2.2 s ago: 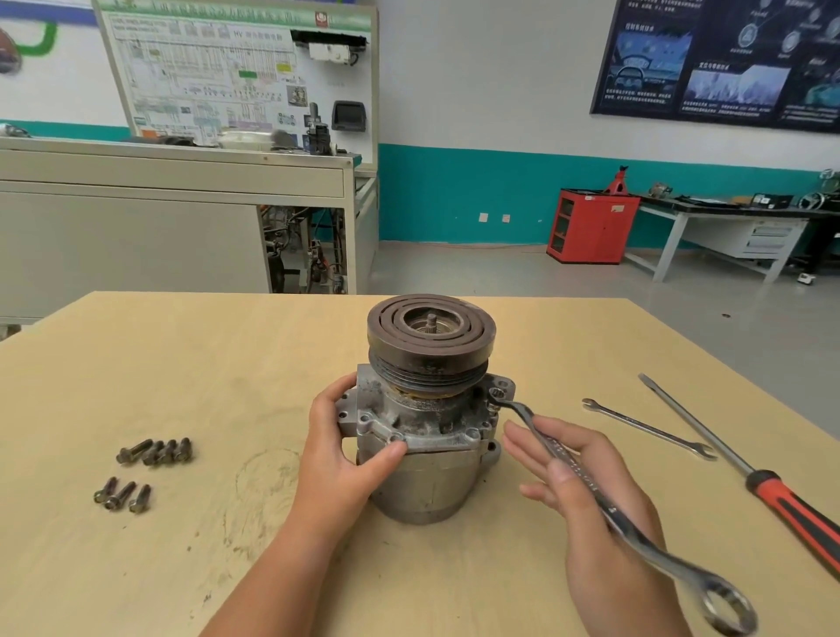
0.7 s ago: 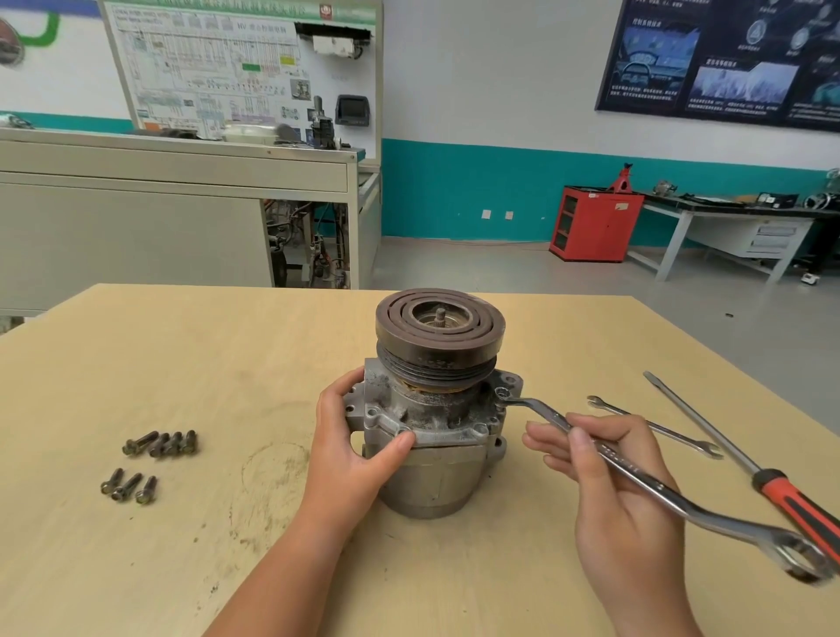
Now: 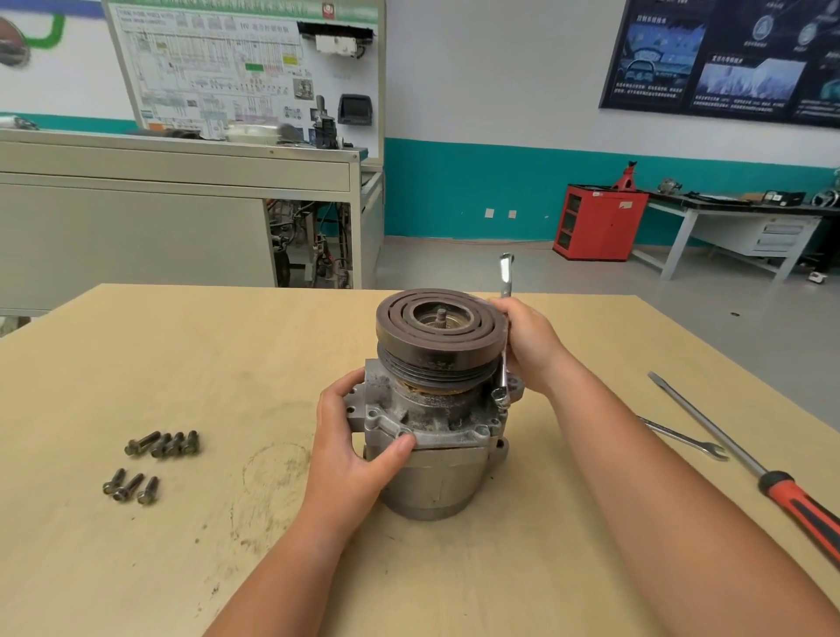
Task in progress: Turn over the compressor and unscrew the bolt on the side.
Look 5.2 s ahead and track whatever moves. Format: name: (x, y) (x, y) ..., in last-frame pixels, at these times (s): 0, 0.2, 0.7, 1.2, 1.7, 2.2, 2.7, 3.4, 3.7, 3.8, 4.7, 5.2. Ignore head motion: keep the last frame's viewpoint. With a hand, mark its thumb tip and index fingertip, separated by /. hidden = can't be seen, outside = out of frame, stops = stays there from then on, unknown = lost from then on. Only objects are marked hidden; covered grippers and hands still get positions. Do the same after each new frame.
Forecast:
long offset ring wrench: (504, 331) (574, 335) (652, 481) (542, 344) (652, 426) (629, 390) (635, 384) (616, 369) (602, 357) (646, 393) (630, 373) (669, 416)
left hand: (410, 439)/(373, 370) (410, 438)/(373, 370) (413, 439)/(375, 371) (411, 438)/(374, 371) (412, 437)/(374, 368) (410, 435)/(371, 371) (411, 435)/(373, 371) (430, 453)/(370, 366) (431, 447)/(366, 362) (430, 448)/(368, 363) (428, 447)/(367, 365) (407, 433)/(365, 368)
right hand: (482, 307)/(470, 315) (581, 301)/(552, 306) (582, 424)/(569, 432) (536, 331)/(538, 341) (618, 400)/(577, 384) (602, 376)/(565, 387) (625, 369)/(613, 357) (584, 373)/(581, 384) (599, 344)/(579, 338) (635, 375)/(598, 351) (581, 375)/(551, 382) (629, 383)/(603, 381)

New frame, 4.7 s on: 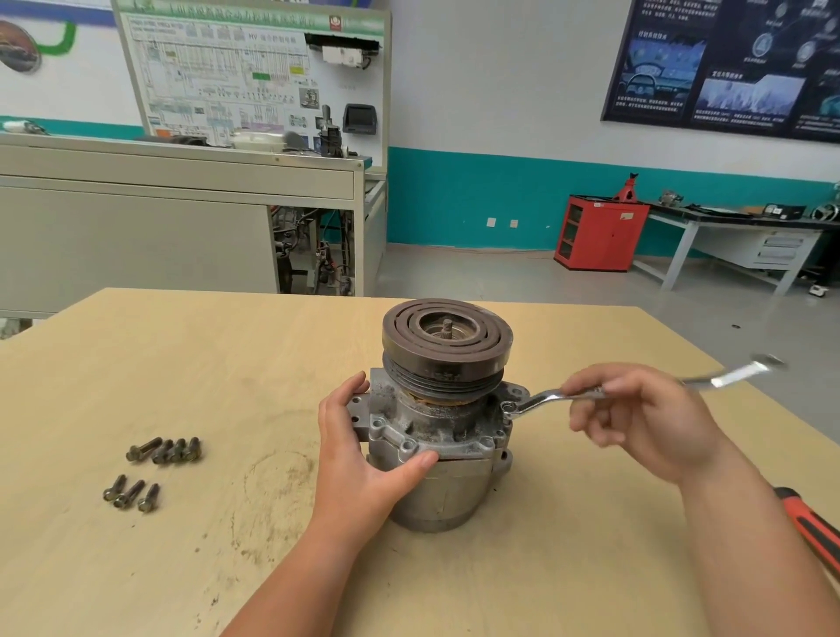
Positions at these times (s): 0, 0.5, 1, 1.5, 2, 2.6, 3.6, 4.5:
long offset ring wrench: (640, 389) (676, 431) (602, 515) (627, 544) (627, 544) (664, 502) (684, 446) (639, 360)
left hand: (433, 458)/(373, 374) (414, 444)/(372, 377) (619, 594)/(628, 534) (608, 524)/(572, 426) (619, 517)/(591, 439) (662, 587)/(679, 542) (429, 446)/(377, 370) (424, 438)/(379, 372)
right hand: (588, 388)/(557, 394) (635, 395)/(608, 393) (579, 462)/(543, 429) (501, 411)/(496, 400) (532, 402)/(517, 391) (622, 472)/(589, 437) (605, 413)/(595, 414) (628, 327)/(604, 341)

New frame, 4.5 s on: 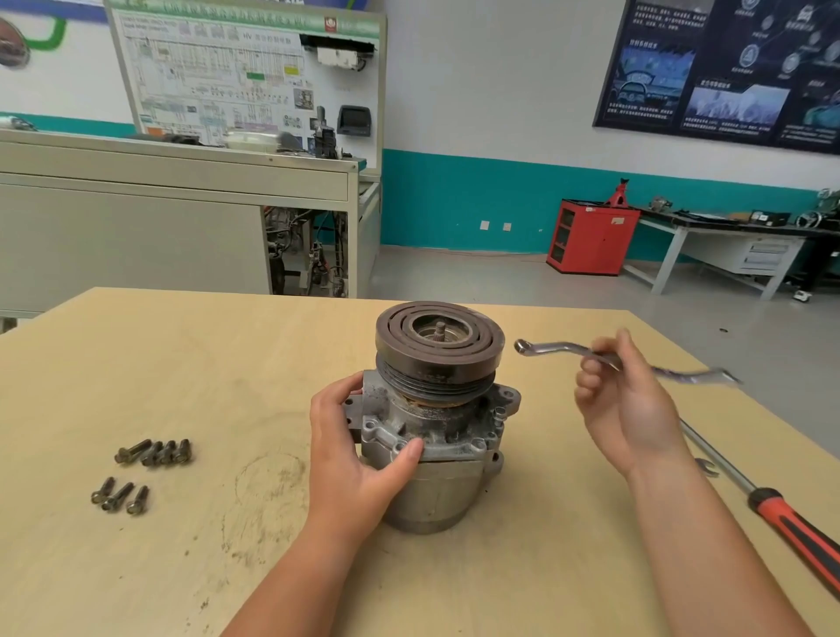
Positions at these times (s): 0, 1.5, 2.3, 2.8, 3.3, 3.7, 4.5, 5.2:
long offset ring wrench: (625, 363) (628, 513) (627, 423) (560, 494) (566, 516) stops
short dark bolt: (499, 414) (499, 414) (499, 414) (499, 414) hidden hidden (492, 425) (171, 491)
left hand: (416, 440)/(371, 373) (416, 441)/(371, 374) (441, 448)/(405, 383) (621, 601)/(611, 525) (586, 513)/(533, 403) (574, 478)/(534, 395) (559, 549)/(496, 415) (21, 565)/(69, 531)
right hand: (616, 330)/(593, 344) (575, 458)/(542, 442) (593, 393)/(573, 396) (552, 485)/(525, 455) (497, 419)/(492, 409) (507, 417)/(489, 402) (481, 431)/(480, 420) (164, 486)/(164, 475)

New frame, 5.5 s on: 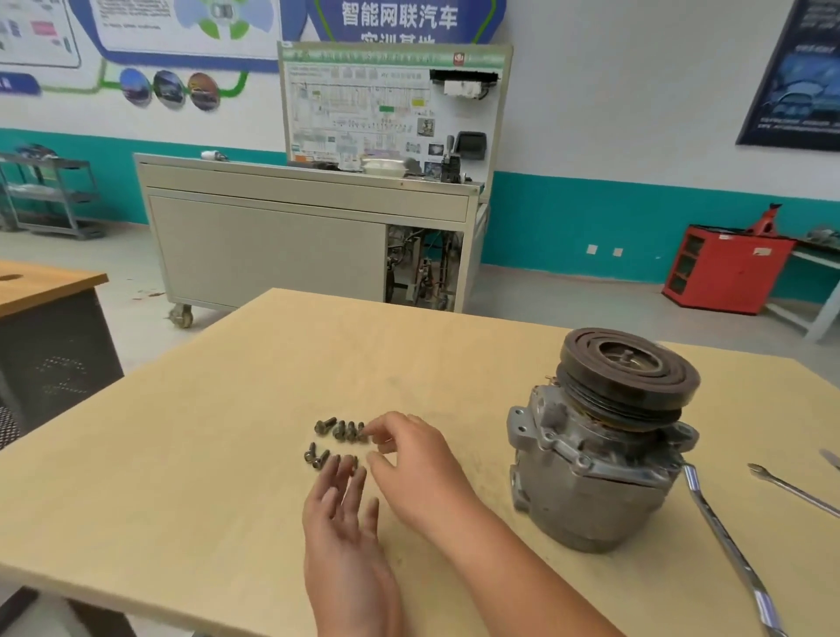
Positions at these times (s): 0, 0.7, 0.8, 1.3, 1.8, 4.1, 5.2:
metal compressor with pulley: (604, 439) (616, 446) (626, 455) (620, 455) (591, 447) (616, 443) (614, 439)
long offset ring wrench: (726, 541) (726, 541) (726, 541) (726, 541) (726, 541) (787, 612) outside
left hand: (331, 484)/(341, 448) (570, 419)/(532, 390) (545, 387)/(551, 382) (651, 477)/(582, 432) (514, 409)/(540, 389) (663, 511)/(605, 452) (629, 495)/(625, 463)
right hand: (370, 443)/(357, 422) (692, 454)/(684, 416) (656, 513)/(692, 452) (668, 427)/(619, 423) (638, 465)/(672, 440) (769, 595)/(721, 517) (806, 570)/(753, 502)

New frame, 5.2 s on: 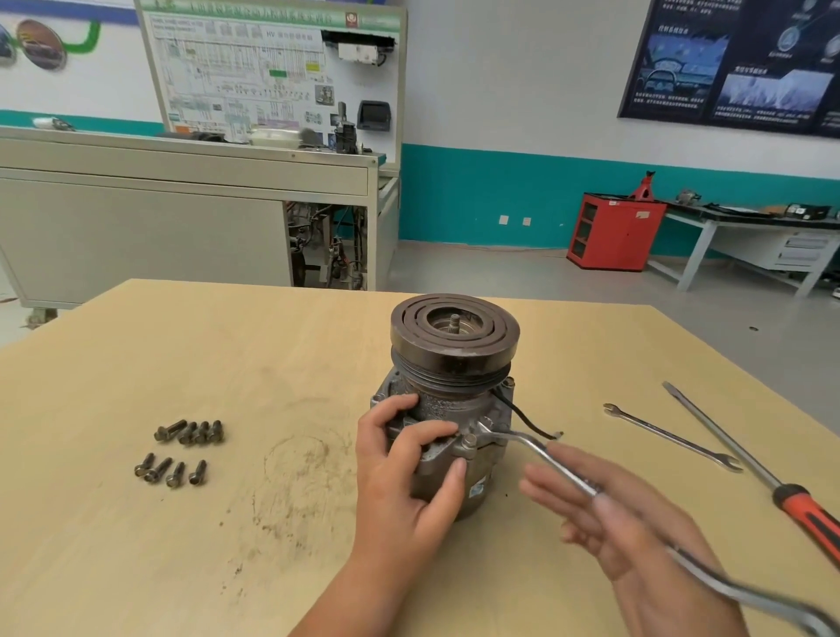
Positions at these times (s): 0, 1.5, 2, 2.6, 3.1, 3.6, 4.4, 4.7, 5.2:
long offset ring wrench: (635, 525) (566, 403) (647, 512) (544, 380) (640, 524) (537, 383) (648, 494) (543, 364) (644, 524)
left hand: (460, 457)/(456, 425) (449, 451)/(467, 430) (451, 455)/(450, 415) (447, 450)/(478, 432) (448, 453)/(454, 415) (449, 459)/(480, 437) (444, 450)/(469, 416) (444, 449)/(474, 417) (449, 450)/(453, 414)
right hand: (580, 507)/(548, 447) (571, 405)/(539, 416) (616, 507)/(561, 463) (543, 378)/(522, 392) (598, 505)/(563, 480) (542, 384)/(524, 408) (569, 443)/(547, 454) (537, 358)/(528, 373) (585, 491)/(552, 470)

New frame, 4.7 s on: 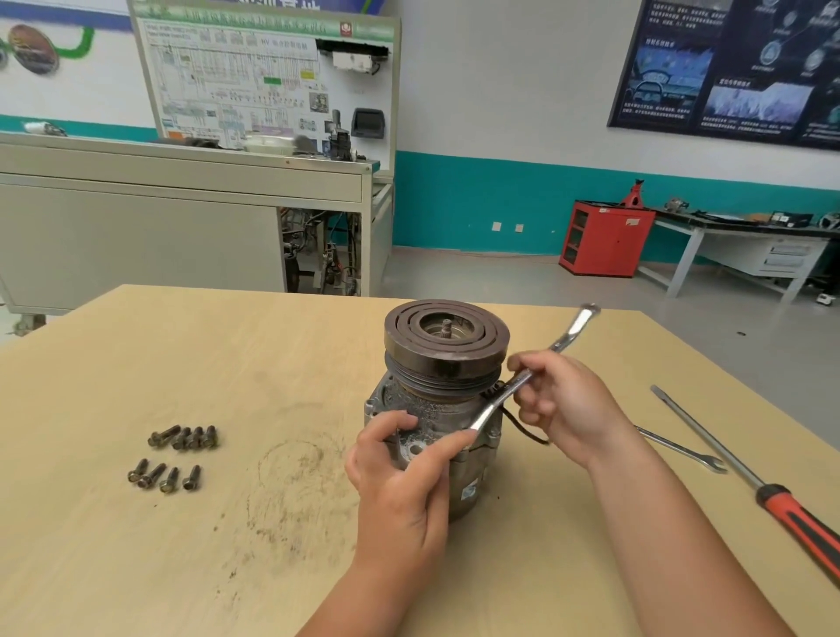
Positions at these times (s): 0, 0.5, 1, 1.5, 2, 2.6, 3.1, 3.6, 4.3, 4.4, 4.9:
long offset ring wrench: (533, 368) (629, 519) (541, 381) (612, 534) (533, 373) (610, 530) (546, 378) (625, 534) (630, 516) (619, 450) (625, 428)
left hand: (437, 451)/(466, 419) (442, 452)/(446, 416) (441, 452)/(467, 424) (443, 454)/(454, 416) (440, 450)/(466, 430) (443, 455)/(455, 421) (439, 452)/(468, 428) (439, 454)/(446, 412) (438, 454)/(458, 424) (438, 453)/(461, 431) (437, 454)/(437, 401)
right hand: (528, 362)/(519, 376) (572, 489)/(541, 470) (547, 382)/(512, 379) (536, 500)/(542, 481) (535, 363)/(521, 381) (544, 503)/(535, 479) (545, 364)/(524, 369) (570, 508)/(549, 492) (584, 467)/(534, 460) (564, 410)/(547, 415) (638, 418)/(601, 427)

